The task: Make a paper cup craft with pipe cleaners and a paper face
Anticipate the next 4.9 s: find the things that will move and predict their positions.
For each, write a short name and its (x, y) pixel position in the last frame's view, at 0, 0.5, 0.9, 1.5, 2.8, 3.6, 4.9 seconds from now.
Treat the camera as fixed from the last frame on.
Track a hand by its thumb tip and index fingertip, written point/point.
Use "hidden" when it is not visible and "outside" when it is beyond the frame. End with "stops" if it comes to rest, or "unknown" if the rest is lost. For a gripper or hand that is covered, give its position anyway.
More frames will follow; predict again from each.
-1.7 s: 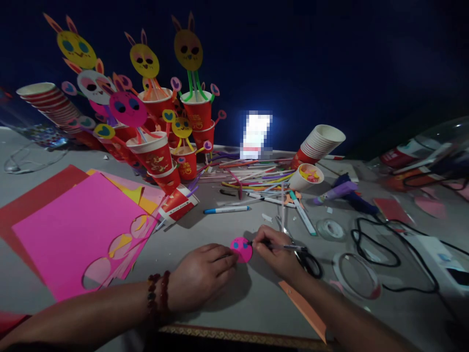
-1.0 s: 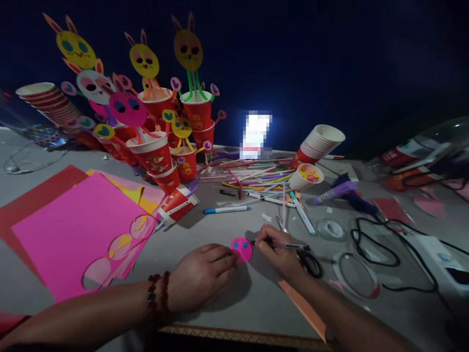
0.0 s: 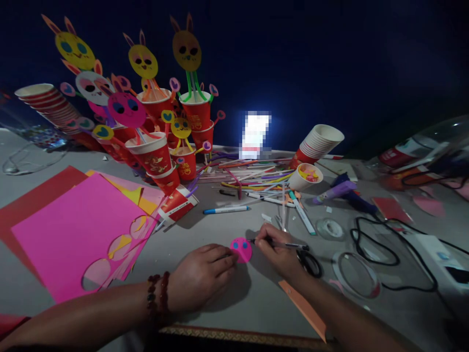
black pen with slim clear barrel: (279, 244) (279, 244) (279, 244) (288, 238) (275, 259) stops
right hand: (259, 239)/(262, 247) (259, 239)/(262, 247) (259, 239)/(262, 247) (262, 228)/(264, 232) (255, 251)/(257, 261) (253, 250)/(256, 261) (257, 247)/(260, 259)

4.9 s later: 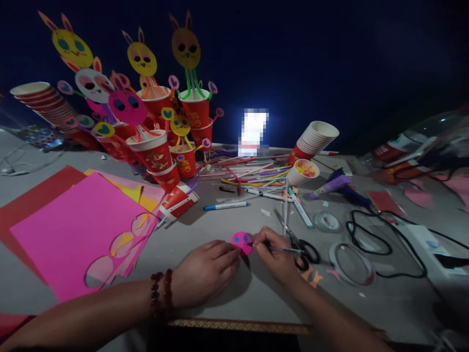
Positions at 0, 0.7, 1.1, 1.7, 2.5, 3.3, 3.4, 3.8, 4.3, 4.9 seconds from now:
black pen with slim clear barrel: (276, 248) (277, 249) (275, 250) (273, 250) (281, 242) (298, 244) (297, 244) (318, 241) (340, 217) (360, 209)
black pen cap: (227, 189) (227, 189) (227, 189) (227, 189) (227, 189) (227, 189) (227, 189) (227, 189) (227, 189) (240, 193)
left hand: (234, 274)/(242, 263) (234, 274)/(241, 262) (235, 274)/(243, 262) (235, 274)/(242, 262) (234, 276)/(241, 264) (234, 276)/(241, 264) (235, 275)/(241, 264) (231, 270)/(242, 262) (232, 221)/(232, 222) (238, 192)/(240, 191)
right hand: (257, 240)/(261, 251) (258, 241)/(261, 252) (257, 243)/(259, 253) (253, 244)/(254, 253) (260, 235)/(263, 238) (280, 224)/(271, 220) (279, 225)/(268, 219) (296, 219)/(279, 212) (310, 207)/(309, 210) (324, 197)/(323, 205)

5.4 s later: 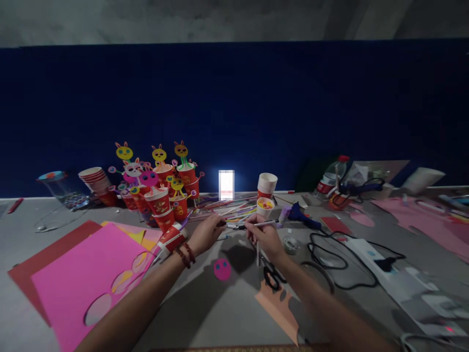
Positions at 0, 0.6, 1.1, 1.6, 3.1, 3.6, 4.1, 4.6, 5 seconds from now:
black pen with slim clear barrel: (259, 225) (249, 230) (250, 242) (243, 239) (213, 229) stops
black pen cap: (226, 225) (232, 234) (234, 244) hidden (200, 228) stops
left hand: (224, 227)/(226, 226) (231, 235)/(234, 232) (228, 238)/(231, 243) (231, 242)/(230, 243) (301, 286)/(295, 282) (221, 252)/(229, 252) (189, 251)/(191, 254) (187, 255)/(192, 255) (189, 256)/(189, 259)
right hand: (246, 222)/(247, 227) (239, 227)/(242, 233) (244, 229)/(240, 236) (254, 225)/(249, 229) (330, 180)/(311, 200) (269, 212)/(269, 219) (252, 222)/(253, 226) (275, 237)/(275, 241) (241, 227)/(240, 229)

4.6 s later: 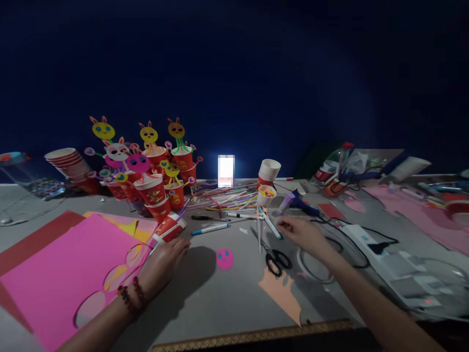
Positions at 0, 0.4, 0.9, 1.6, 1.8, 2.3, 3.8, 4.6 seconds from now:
white acrylic marker with black tip: (239, 215) (239, 215) hidden hidden hidden (232, 235) (243, 252) (241, 253)
left hand: (187, 247)/(191, 246) (189, 248)/(189, 250) (188, 249)/(194, 245) (194, 255)/(199, 255) (196, 255)/(202, 245) (215, 246)/(212, 242) (216, 283)/(222, 275) (216, 286)/(223, 275)
right hand: (278, 226)/(277, 229) (242, 216)/(241, 217) (245, 207)/(241, 204) (228, 207)/(226, 206) (232, 209)/(227, 200) (233, 240)/(227, 233) (232, 252)/(234, 258) (230, 253)/(232, 258)

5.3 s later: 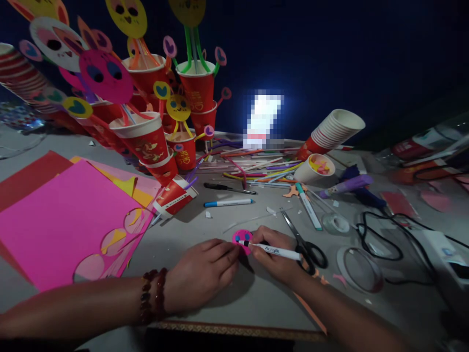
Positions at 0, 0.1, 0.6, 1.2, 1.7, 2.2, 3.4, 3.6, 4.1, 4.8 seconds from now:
white acrylic marker with black tip: (272, 250) (271, 250) (272, 248) (274, 248) (273, 250) (272, 250) (273, 250) (272, 250) (274, 249) (286, 241)
right hand: (252, 244)/(254, 252) (252, 244)/(255, 251) (253, 242)/(255, 249) (256, 241)/(257, 249) (254, 244)/(257, 251) (254, 244)/(256, 251) (254, 243)/(258, 250) (254, 244)/(256, 250) (256, 242)/(258, 249) (266, 236)/(269, 243)

